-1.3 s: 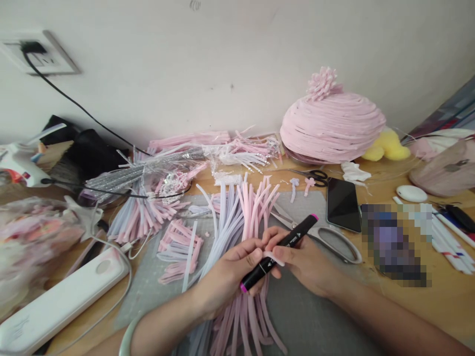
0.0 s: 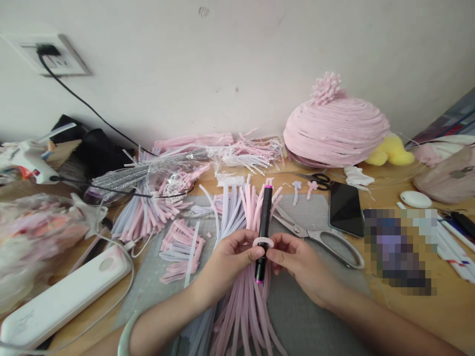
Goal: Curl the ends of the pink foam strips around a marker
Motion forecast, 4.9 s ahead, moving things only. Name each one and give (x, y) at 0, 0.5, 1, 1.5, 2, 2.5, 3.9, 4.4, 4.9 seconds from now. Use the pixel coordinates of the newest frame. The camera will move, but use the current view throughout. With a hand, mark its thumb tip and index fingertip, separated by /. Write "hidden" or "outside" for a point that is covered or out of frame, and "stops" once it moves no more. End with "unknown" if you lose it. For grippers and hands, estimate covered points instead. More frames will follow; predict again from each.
black marker with magenta ends: (263, 232) (257, 232) (257, 221) (273, 232) (254, 235) (257, 241) (263, 239) (276, 234) (274, 232)
single pink fuzzy strip: (265, 242) (265, 248) (265, 253) (263, 250) (263, 254) (262, 243) (283, 245) (269, 244) (266, 249)
left hand: (268, 248)/(264, 245) (257, 235)/(259, 236) (252, 234)/(252, 227) (264, 254)/(265, 239) (271, 261)/(263, 242) (264, 259)/(268, 238) (239, 245)/(257, 232) (256, 245)/(267, 234) (258, 240)/(269, 230)
right hand: (265, 252)/(267, 250) (258, 270)/(258, 279) (271, 261)/(267, 276) (273, 249)/(261, 233) (266, 258)/(259, 246) (271, 251)/(274, 272) (286, 226)/(294, 246) (269, 243)/(261, 246) (270, 246)/(268, 255)

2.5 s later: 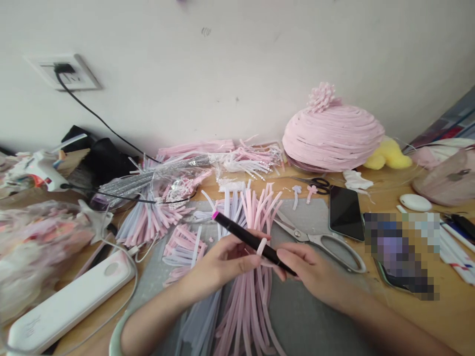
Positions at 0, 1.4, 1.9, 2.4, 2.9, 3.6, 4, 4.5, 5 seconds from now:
black marker with magenta ends: (258, 244) (264, 242) (275, 238) (274, 235) (302, 262) (279, 261) (276, 230) (303, 254) (288, 283)
single pink fuzzy strip: (263, 246) (283, 248) (269, 247) (267, 252) (267, 265) (272, 255) (273, 255) (270, 264) (269, 281)
left hand: (264, 261)/(268, 241) (240, 248)/(257, 235) (257, 248)/(267, 238) (258, 243)/(270, 234) (264, 260)/(282, 257) (243, 275)/(271, 256) (247, 258)/(266, 231) (262, 258)/(278, 256) (264, 281)/(277, 280)
right hand: (271, 254)/(275, 275) (286, 229)/(294, 250) (270, 246)/(262, 250) (271, 249)/(269, 258) (269, 265)/(267, 271) (279, 257)/(269, 260) (272, 250)/(270, 261) (275, 274)/(276, 278) (273, 261)/(277, 271)

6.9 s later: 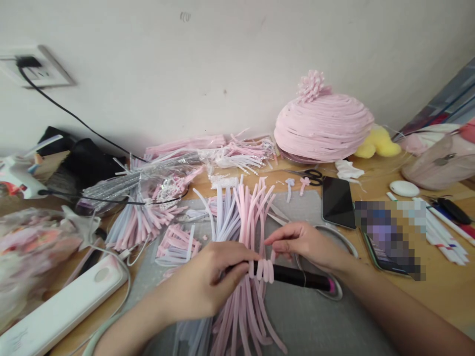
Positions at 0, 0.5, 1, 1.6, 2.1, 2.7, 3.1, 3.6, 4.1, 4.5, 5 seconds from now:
black marker with magenta ends: (286, 276) (268, 236) (271, 235) (280, 249) (268, 243) (197, 225) (201, 229) stops
single pink fuzzy strip: (264, 269) (257, 240) (257, 239) (266, 253) (263, 245) (271, 223) (267, 233) (266, 232) (265, 234) (265, 241) (266, 245)
left hand: (248, 266)/(266, 266) (248, 244)/(259, 233) (250, 239)/(259, 234) (252, 250)/(267, 248) (245, 245)/(253, 248) (179, 216)/(185, 218) (247, 255)/(259, 249) (253, 233)/(252, 239) (257, 236)/(256, 243) (262, 246)/(259, 247) (264, 249)/(259, 247)
right hand: (269, 249)/(263, 247) (277, 243)/(262, 236) (276, 241)/(262, 237) (274, 258)/(265, 251) (278, 246)/(267, 243) (283, 227)/(279, 227) (279, 230)/(274, 234) (274, 233)/(271, 227) (270, 228)/(273, 234) (268, 240)/(263, 243) (271, 245)/(267, 250)

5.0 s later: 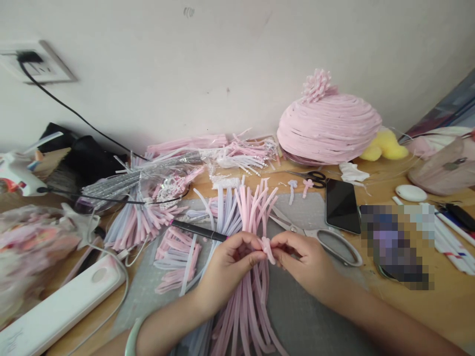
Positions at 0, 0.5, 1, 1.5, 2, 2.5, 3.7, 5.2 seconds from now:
single pink fuzzy strip: (268, 250) (271, 258) (270, 264) (268, 261) (265, 261) (266, 254) (258, 237) (273, 235)
left hand: (266, 254)/(260, 252) (271, 259)/(266, 255) (270, 260)/(270, 257) (265, 256)/(262, 254) (257, 252)/(261, 262) (254, 243)/(255, 255) (253, 239)/(259, 239) (251, 239)/(245, 250)
right hand: (273, 250)/(269, 255) (277, 259)/(275, 264) (276, 261)/(279, 267) (269, 254)/(283, 260) (263, 266)/(261, 250) (267, 249)/(269, 249) (271, 250)/(270, 251) (306, 208)/(319, 236)

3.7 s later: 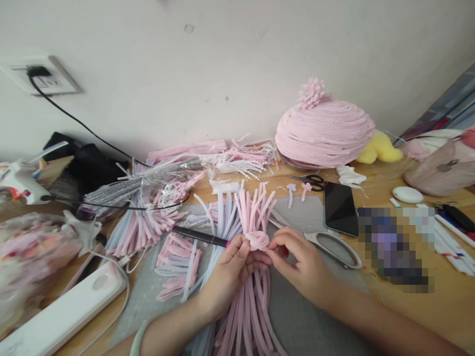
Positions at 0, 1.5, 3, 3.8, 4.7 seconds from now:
single pink fuzzy strip: (258, 240) (273, 238) (265, 248) (276, 268) (255, 283)
left hand: (253, 242)/(259, 243) (251, 242)/(245, 254) (256, 252)/(259, 247) (246, 253)/(251, 268) (240, 261)/(246, 259)
right hand: (271, 253)/(269, 254) (303, 211)/(317, 239) (267, 255)/(264, 257) (272, 250)/(272, 262) (262, 275)/(249, 258)

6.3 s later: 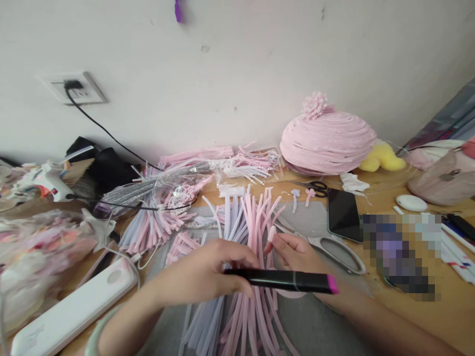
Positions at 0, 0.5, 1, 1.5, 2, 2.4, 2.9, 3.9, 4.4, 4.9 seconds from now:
black marker with magenta ends: (281, 280) (277, 239) (282, 247) (271, 237) (289, 296) (262, 227) (278, 275) (261, 227) (260, 240) (262, 228)
single pink fuzzy strip: (276, 262) (274, 280) (271, 288) (273, 275) (288, 267) (258, 252) (265, 261) (257, 235) (259, 239) (258, 230)
left hand: (243, 281)/(246, 277) (262, 250)/(266, 236) (268, 260)/(266, 250) (254, 244)/(262, 233) (263, 285)/(271, 276) (243, 231)/(244, 223) (251, 259)/(254, 261) (241, 229)/(242, 226) (241, 237)/(241, 235) (242, 230)/(244, 226)
right hand: (273, 233)/(268, 252) (264, 256)/(271, 277) (257, 268)/(260, 286) (265, 264)/(274, 283) (273, 258)/(268, 263) (259, 275)/(262, 279) (274, 252)/(270, 260) (265, 262)/(266, 275) (284, 228)/(280, 241) (272, 238)/(273, 255)

